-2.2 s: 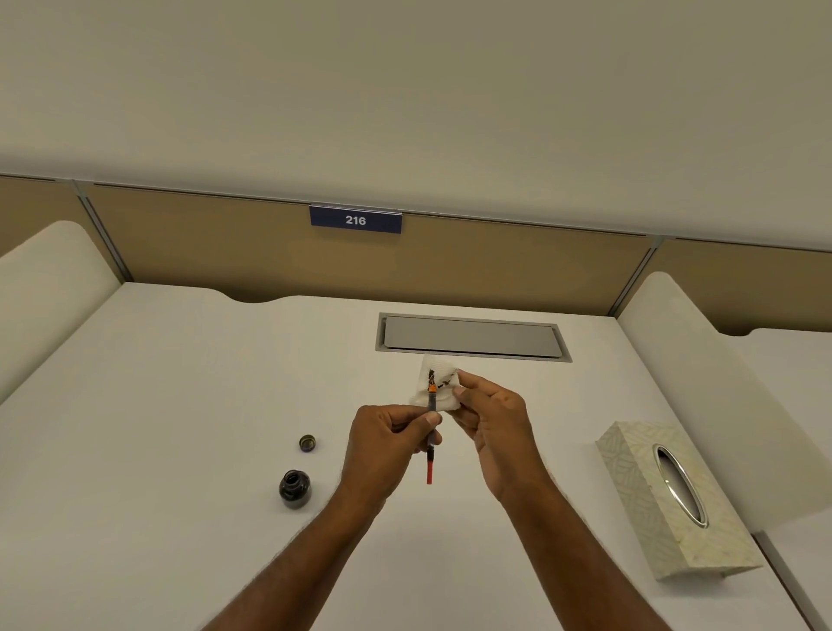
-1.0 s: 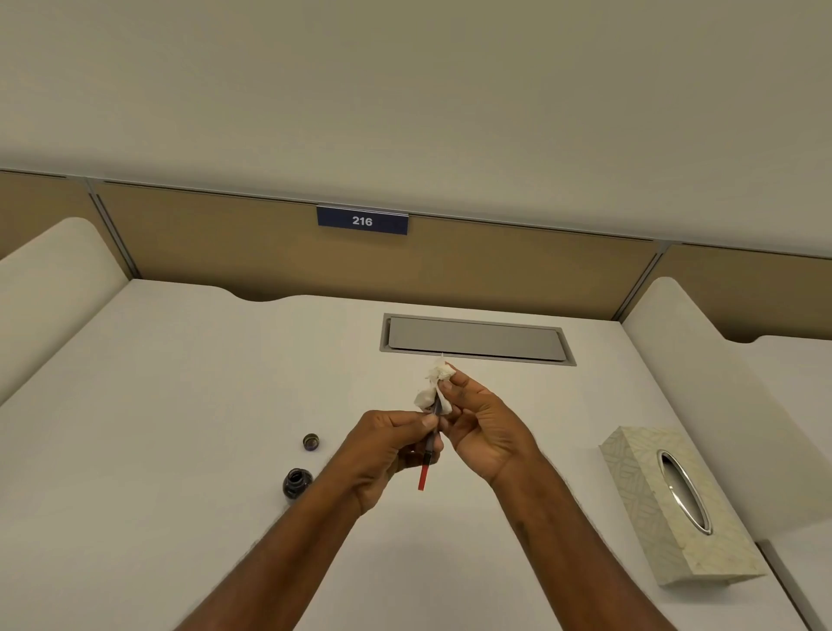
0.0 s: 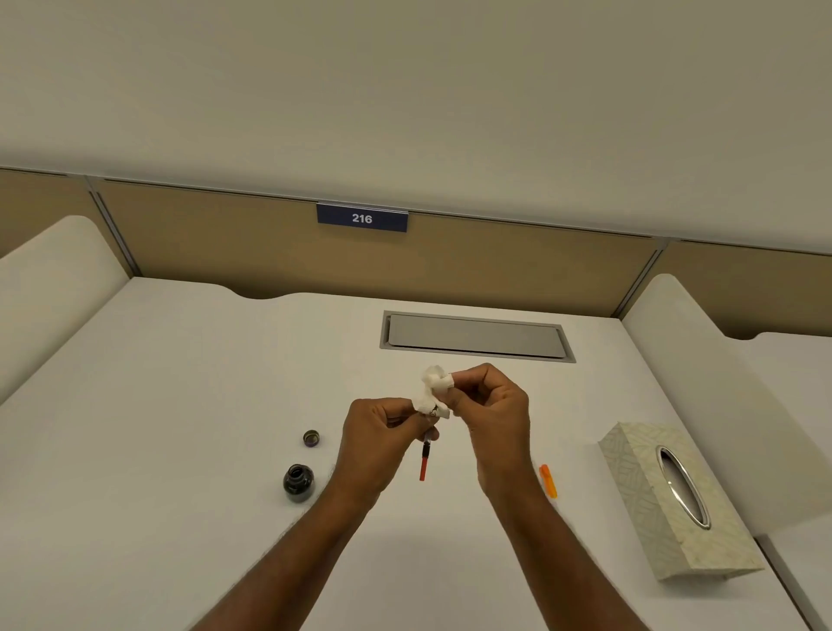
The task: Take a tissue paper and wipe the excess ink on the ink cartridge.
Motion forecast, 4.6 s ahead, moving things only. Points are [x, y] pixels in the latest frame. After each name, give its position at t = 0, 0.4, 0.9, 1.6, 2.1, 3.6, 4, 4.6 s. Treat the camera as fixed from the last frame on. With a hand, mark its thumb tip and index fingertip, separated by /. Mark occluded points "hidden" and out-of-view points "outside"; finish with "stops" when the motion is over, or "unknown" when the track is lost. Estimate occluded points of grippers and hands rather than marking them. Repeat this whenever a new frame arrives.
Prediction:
crumpled white tissue: [433, 392] [474, 362] [445, 401] [429, 385] [464, 350] [457, 370] [428, 396] [460, 380]
left hand: [436, 407]/[439, 408] [430, 411]/[434, 416] [425, 396]/[431, 398] [424, 404]/[430, 411] [427, 415]/[432, 418] [431, 423]/[434, 429] [422, 419]/[430, 426] [425, 415]/[434, 420]
right hand: [441, 379]/[446, 379] [478, 360]/[481, 360] [458, 382]/[440, 379] [442, 385]/[425, 374] [481, 351]/[471, 341] [467, 366]/[465, 362] [439, 396]/[424, 383] [471, 377]/[464, 369]

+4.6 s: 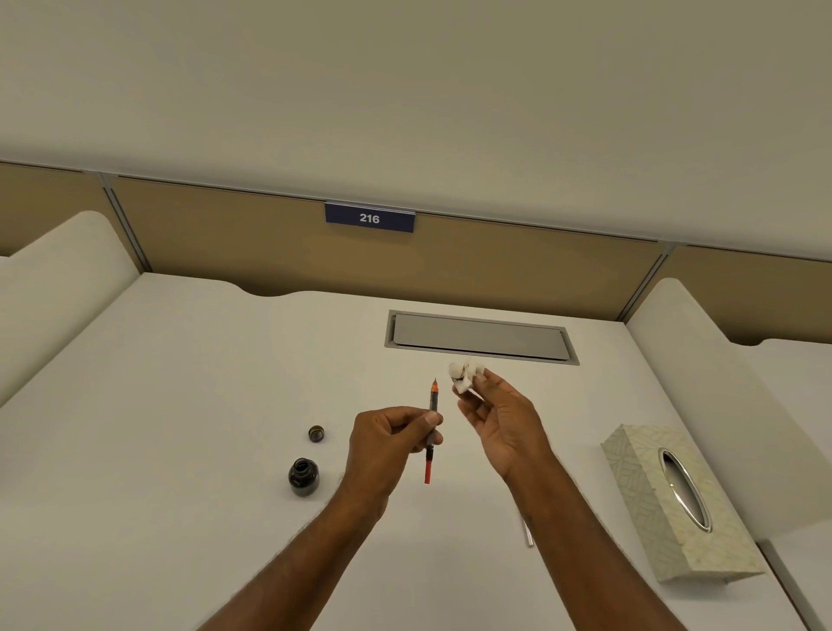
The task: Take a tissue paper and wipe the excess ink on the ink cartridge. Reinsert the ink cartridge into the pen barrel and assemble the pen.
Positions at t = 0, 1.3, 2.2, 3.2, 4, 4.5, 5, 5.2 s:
crumpled white tissue: [465, 377] [435, 386] [442, 406] [444, 363] [454, 361] stops
ink cartridge with orange nib section: [432, 431] [426, 401] [435, 422] [437, 380] [447, 359] stops
silver pen barrel: [528, 533] hidden [525, 506] [444, 445] [455, 411] stops
left hand: [430, 410]/[439, 415] [431, 387]/[435, 380] [438, 416]/[446, 408] [437, 362]/[442, 356] [447, 365]/[455, 357] [448, 371]/[452, 365] [446, 368]/[442, 356] [445, 370]/[445, 358]
right hand: [476, 375]/[469, 367] [465, 405]/[469, 401] [520, 502]/[537, 508] [437, 436]/[443, 438] [454, 394]/[448, 397] [453, 396]/[442, 400] [451, 403]/[444, 403] [449, 405]/[447, 407]

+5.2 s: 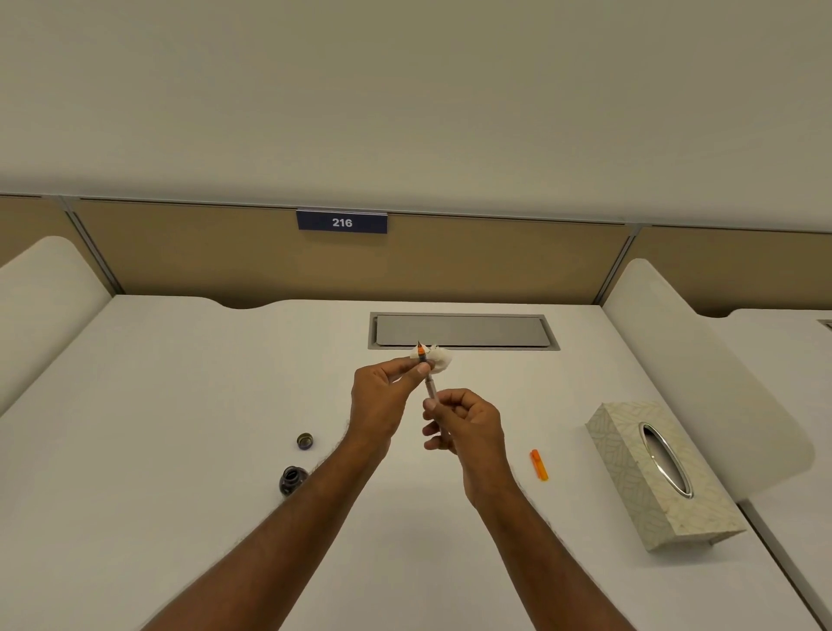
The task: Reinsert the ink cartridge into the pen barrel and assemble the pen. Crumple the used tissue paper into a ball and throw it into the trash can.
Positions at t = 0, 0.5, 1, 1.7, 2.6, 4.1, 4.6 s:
crumpled white tissue: [435, 358] [438, 364] [445, 370] [449, 366] [446, 360] [448, 396] [482, 430]
ink cartridge with orange nib section: [424, 359] [424, 362] [431, 367] [436, 365] [433, 358] [476, 388] [542, 465]
silver pen barrel: [433, 397] [432, 391] [436, 396] [440, 415] [434, 405] [479, 431] [549, 486]
left hand: [424, 365]/[423, 354] [423, 372]/[423, 357] [431, 377]/[432, 363] [438, 370]/[441, 359] [433, 364]/[431, 355] [428, 379]/[451, 396] [462, 412]/[483, 429]
right hand: [430, 399]/[429, 401] [430, 391]/[419, 402] [433, 396]/[423, 411] [447, 400]/[423, 408] [437, 391]/[421, 397] [479, 415]/[480, 419] [548, 488]/[550, 499]

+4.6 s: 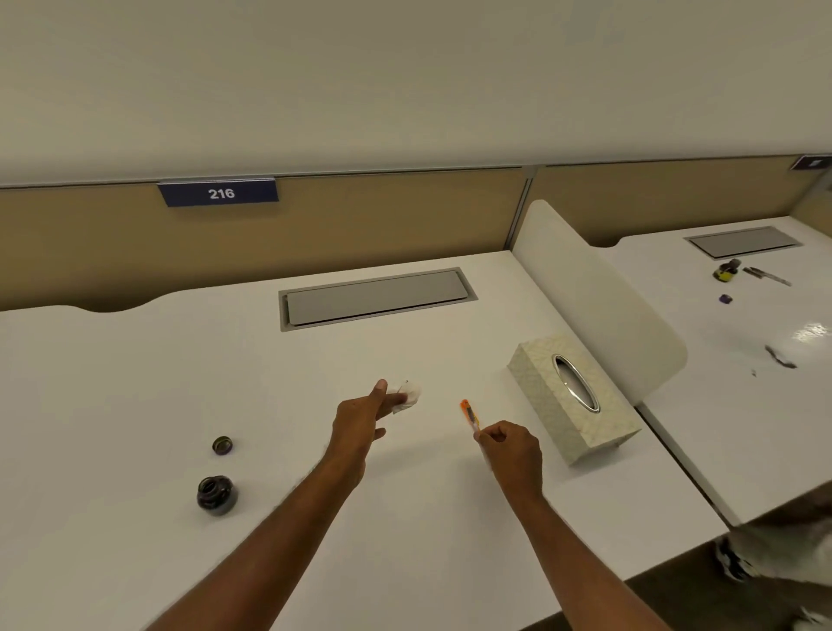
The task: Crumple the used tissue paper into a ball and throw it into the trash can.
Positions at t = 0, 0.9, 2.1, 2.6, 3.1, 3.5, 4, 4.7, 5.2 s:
crumpled white tissue: [406, 396] [408, 407] [403, 406] [403, 407] [402, 406] [396, 404] [397, 389] [354, 371] [271, 389]
ink cartridge with orange nib section: [469, 414] [468, 437] [470, 435] [468, 436] [468, 435] [469, 435] hidden hidden [467, 434]
silver pen barrel: [478, 432] [477, 452] [477, 451] [475, 450] [476, 450] [478, 454] hidden hidden hidden
left hand: [382, 382]/[407, 394] [386, 396]/[408, 406] [380, 396]/[403, 406] [379, 397]/[402, 407] [378, 397]/[401, 406] [383, 405]/[392, 403] [385, 394]/[389, 391] [342, 372]/[348, 370] [260, 390]/[260, 388]
right hand: [478, 434]/[481, 444] [479, 456]/[482, 462] [478, 450]/[480, 456] [481, 447]/[478, 454] [484, 442]/[478, 449] [484, 439]/[479, 445] [409, 376]/[402, 377] [360, 360]/[356, 353] [285, 370]/[279, 367]

